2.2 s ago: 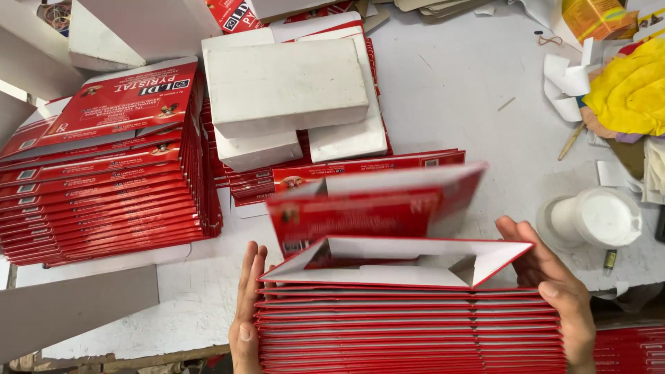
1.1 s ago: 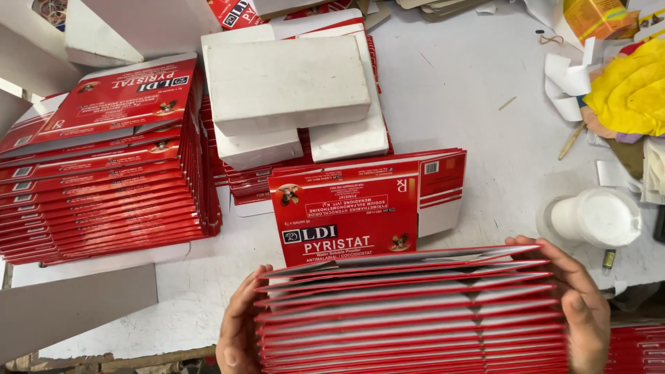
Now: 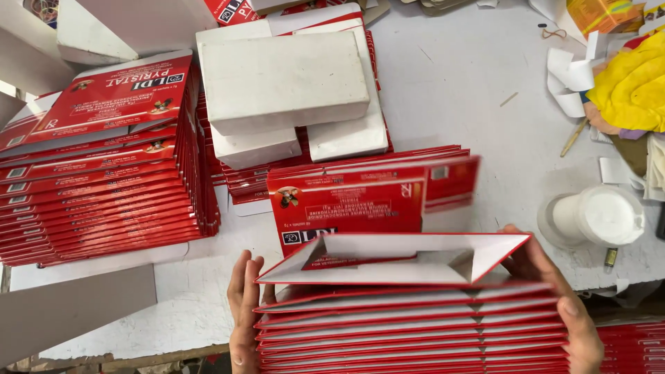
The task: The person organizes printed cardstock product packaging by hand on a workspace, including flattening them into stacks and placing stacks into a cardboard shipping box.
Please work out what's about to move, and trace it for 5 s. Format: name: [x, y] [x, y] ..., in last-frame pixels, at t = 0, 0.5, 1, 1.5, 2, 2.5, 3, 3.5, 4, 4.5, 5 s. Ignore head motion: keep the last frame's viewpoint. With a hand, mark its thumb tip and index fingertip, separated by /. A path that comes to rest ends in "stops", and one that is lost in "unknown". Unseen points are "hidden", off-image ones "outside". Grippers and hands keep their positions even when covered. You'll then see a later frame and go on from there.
stack of flat red Pyristat cartons: [407, 312] [406, 311] [408, 308] [409, 312] [410, 324] [407, 316] [404, 322] [405, 324] [405, 317] [403, 296] [389, 270]
left hand: [250, 308]/[255, 264] [228, 335]/[256, 261] [220, 347]/[258, 269] [224, 354]/[258, 279] [244, 337]/[252, 276] [268, 331]/[254, 284] [252, 333]/[243, 299] [244, 302]/[240, 283] [242, 338]/[235, 309] [229, 350]/[272, 276] [265, 277]/[272, 269]
right hand: [569, 296]/[527, 240] [565, 289]/[535, 234] [578, 297]/[526, 241] [586, 298]/[528, 239] [586, 300]/[529, 233] [602, 308]/[525, 248] [607, 318]/[530, 251] [598, 311]/[517, 251] [615, 319]/[534, 260] [572, 254]/[478, 247] [494, 257]/[488, 233]

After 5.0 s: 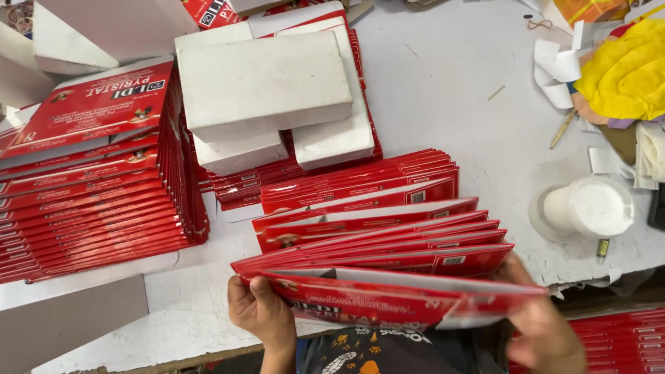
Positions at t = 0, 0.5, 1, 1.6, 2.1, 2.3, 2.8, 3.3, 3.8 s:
stack of flat red Pyristat cartons: [382, 272] [392, 312] [396, 304] [388, 291] [393, 299] [384, 281] [360, 259] [408, 270] [394, 275]
left hand: [256, 287]/[264, 277] [312, 343]/[253, 304] [315, 351]/[265, 303] [306, 345]/[264, 306] [326, 373]/[264, 304] [326, 325]/[238, 273] [305, 259]/[280, 229] [324, 339]/[261, 281] [276, 271]/[237, 233]
right hand: [489, 253]/[482, 228] [478, 319]/[494, 267] [480, 323]/[511, 251] [479, 312]/[502, 248] [476, 339]/[504, 244] [460, 306]/[506, 214] [431, 225]/[450, 174] [492, 284]/[499, 199] [487, 318]/[498, 211]

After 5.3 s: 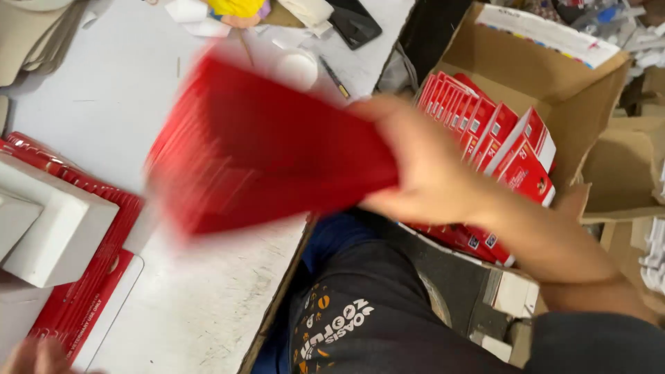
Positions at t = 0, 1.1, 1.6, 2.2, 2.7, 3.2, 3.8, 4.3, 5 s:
stack of flat red Pyristat cartons: [270, 151] [492, 153] [491, 153] [470, 155] [384, 193] stops
left hand: [133, 373]/[58, 336] [447, 190]/[432, 147] [441, 202]/[439, 153] [432, 230]/[413, 172] outside outside outside outside outside
right hand: [355, 192]/[352, 109] [477, 171]/[538, 146] [473, 160]/[505, 135] [473, 155]/[509, 113] [247, 239]/[227, 226] [196, 295]/[184, 288] outside outside outside

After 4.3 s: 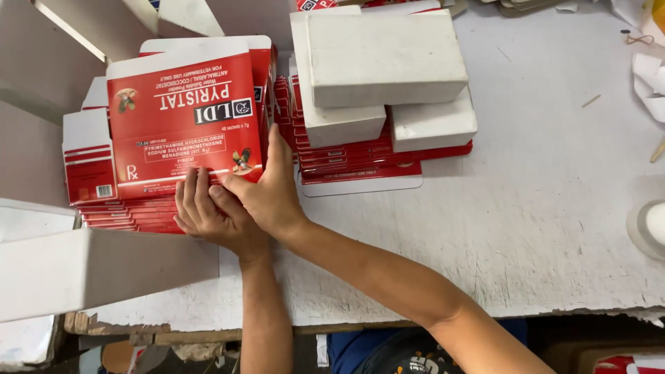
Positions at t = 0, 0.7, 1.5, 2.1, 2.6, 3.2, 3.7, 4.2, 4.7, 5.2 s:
stack of flat red Pyristat cartons: [171, 130] [215, 99] [446, 190] [499, 210] [505, 268] [463, 196] [475, 193] [553, 243] [562, 280] [540, 288]
left hand: [214, 186]/[204, 170] [246, 241]/[162, 232] [407, 262]/[396, 225] [429, 273]/[422, 245] [432, 255]/[416, 232] [404, 281]/[397, 256] [443, 276]/[435, 240] [441, 262]/[473, 182] [393, 289]/[404, 226] [350, 279]/[369, 263]
right hand: [227, 174]/[270, 129] [327, 115]/[324, 109] outside outside [474, 260]/[461, 249] [593, 227]/[597, 200] [511, 252]/[520, 216] outside [616, 303]/[613, 220] outside/[639, 222]

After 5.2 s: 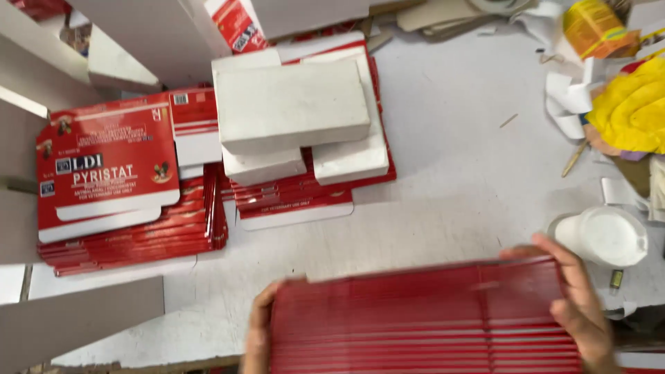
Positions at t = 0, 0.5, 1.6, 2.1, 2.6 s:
left hand: [265, 314]/[292, 294] [261, 320]/[273, 273] [257, 325]/[274, 281] [258, 316]/[275, 277] [256, 328]/[275, 286]
right hand: [555, 301]/[532, 241] [537, 305]/[534, 232] [553, 308]/[546, 248] [554, 309]/[547, 245] [566, 303]/[565, 254]

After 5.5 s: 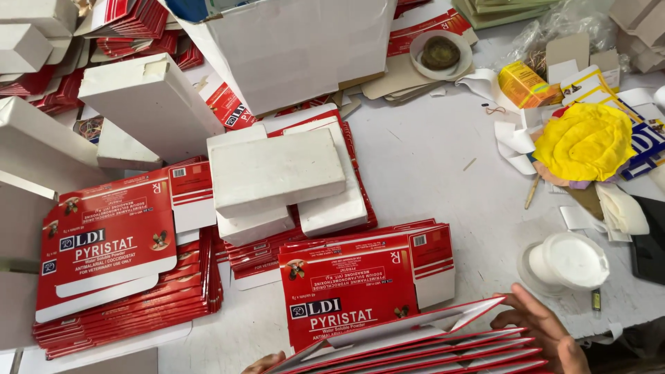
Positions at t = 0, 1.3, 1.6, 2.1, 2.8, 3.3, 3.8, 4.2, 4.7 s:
stack of flat red Pyristat cartons: [410, 348] [399, 350] [406, 353] [412, 361] [410, 372] [413, 356] outside [411, 373] [408, 355]
left hand: [262, 363]/[278, 353] [268, 352]/[270, 352] [272, 363]/[275, 352] [265, 366]/[266, 355] outside/[306, 343] [259, 359]/[296, 339] outside [258, 367]/[270, 349] unknown
right hand: [568, 328]/[508, 296] [567, 345]/[504, 307] [586, 357]/[515, 315] [588, 353]/[525, 310] [558, 335]/[488, 340] [495, 297]/[468, 289] [527, 362]/[504, 330] [516, 310]/[495, 300] outside/[506, 288]

